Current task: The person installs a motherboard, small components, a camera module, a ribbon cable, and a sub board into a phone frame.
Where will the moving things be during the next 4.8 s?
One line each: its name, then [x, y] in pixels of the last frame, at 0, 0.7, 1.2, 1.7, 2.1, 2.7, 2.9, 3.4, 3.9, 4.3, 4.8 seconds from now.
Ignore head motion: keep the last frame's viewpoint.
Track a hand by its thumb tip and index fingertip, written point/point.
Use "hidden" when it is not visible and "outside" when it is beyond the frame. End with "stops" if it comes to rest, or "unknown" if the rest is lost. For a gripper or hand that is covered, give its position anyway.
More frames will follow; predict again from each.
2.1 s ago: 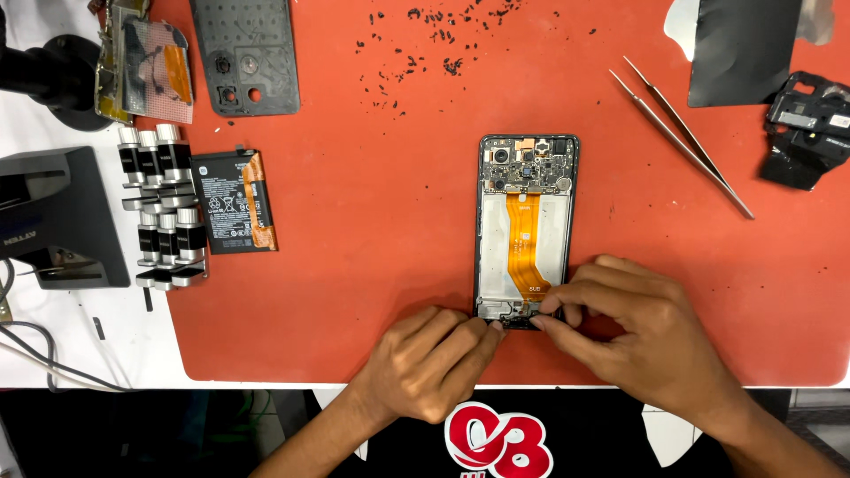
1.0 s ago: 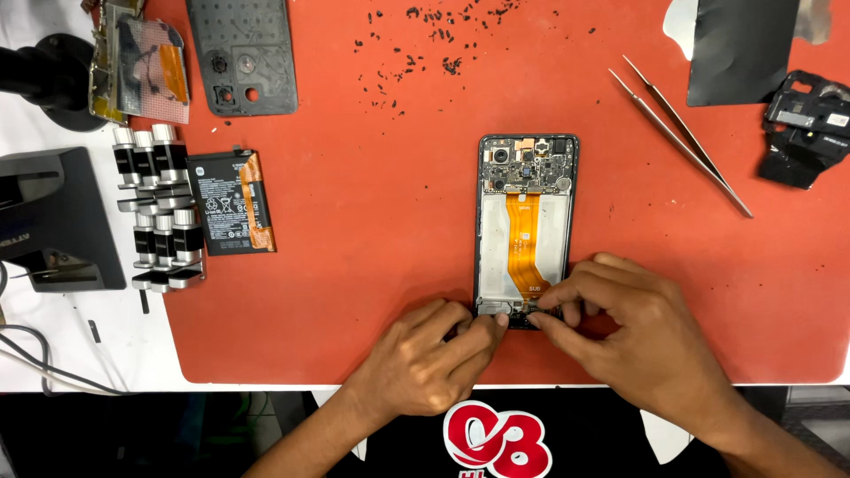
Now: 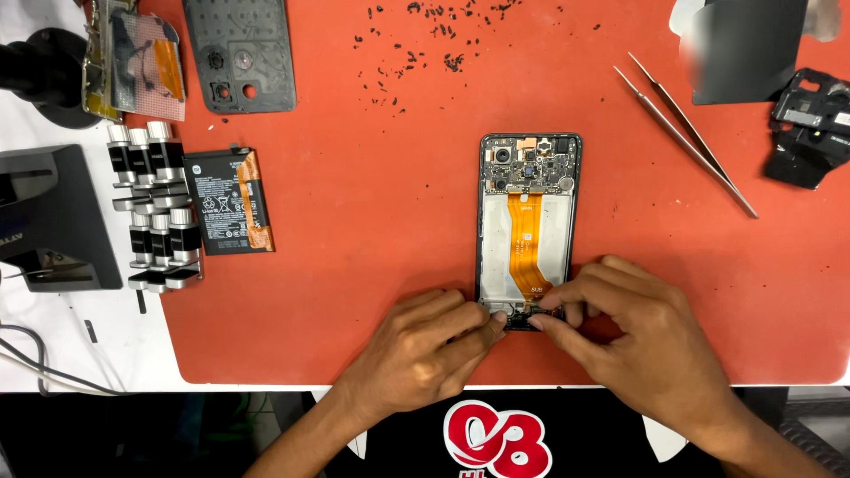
left hand: [497, 325]/[499, 321] [502, 328]/[486, 337] [496, 333]/[490, 337] [500, 337]/[481, 354] [503, 332]/[489, 345] [496, 334]/[500, 330] [498, 332]/[500, 330] [497, 337]/[499, 331] [492, 339]/[503, 328] [494, 334]/[499, 332] [492, 337]/[499, 335]
right hand: [533, 319]/[551, 312] [533, 320]/[547, 314] [534, 326]/[547, 321] [536, 318]/[564, 329] [532, 323]/[551, 316] [536, 329]/[548, 303] [535, 325]/[547, 309] [542, 318]/[550, 320] [540, 321]/[547, 318] [530, 328]/[548, 319] [532, 318]/[569, 332]

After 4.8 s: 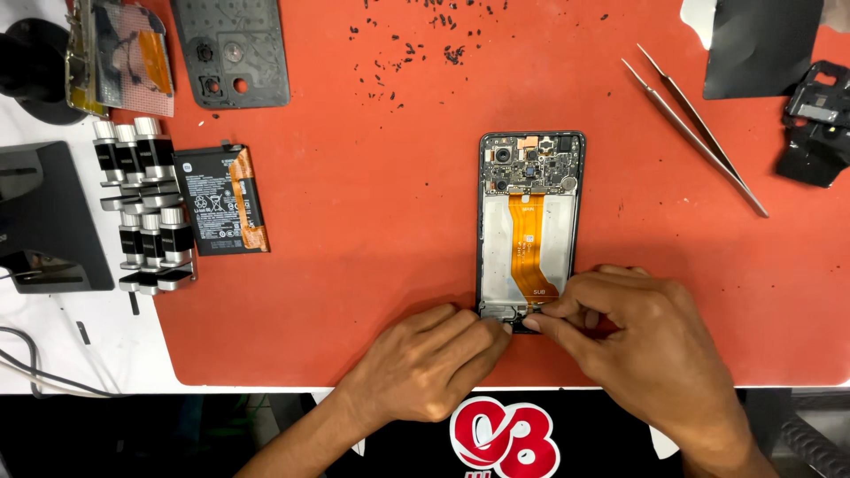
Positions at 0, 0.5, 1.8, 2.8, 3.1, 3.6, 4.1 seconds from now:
left hand: [493, 341]/[499, 337] [497, 337]/[505, 333] [512, 343]/[518, 329] [511, 348]/[524, 328] [507, 352]/[527, 323] [509, 354]/[518, 332] [523, 366]/[508, 338]
right hand: [533, 319]/[572, 335] [538, 330]/[556, 307] [554, 342]/[545, 324] [543, 337]/[549, 322] stops

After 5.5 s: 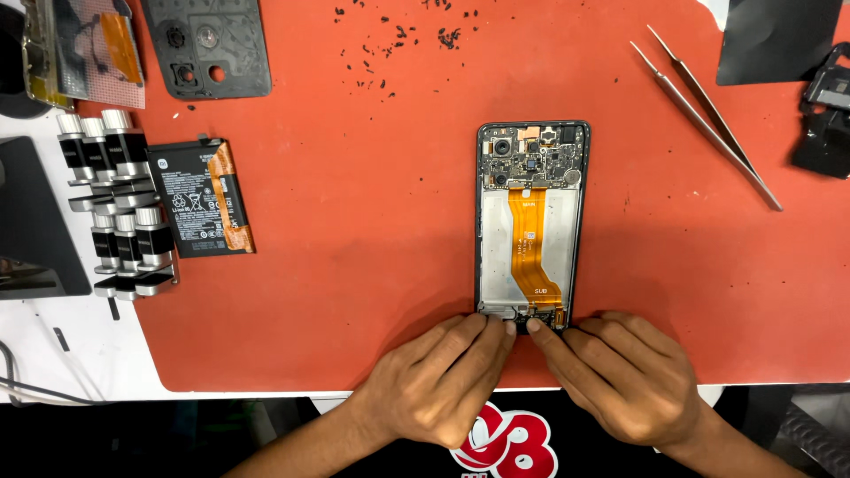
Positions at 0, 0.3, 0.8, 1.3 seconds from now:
right hand: [552, 341]/[535, 325] [546, 336]/[549, 328] [540, 339]/[553, 329] [532, 350]/[550, 333]

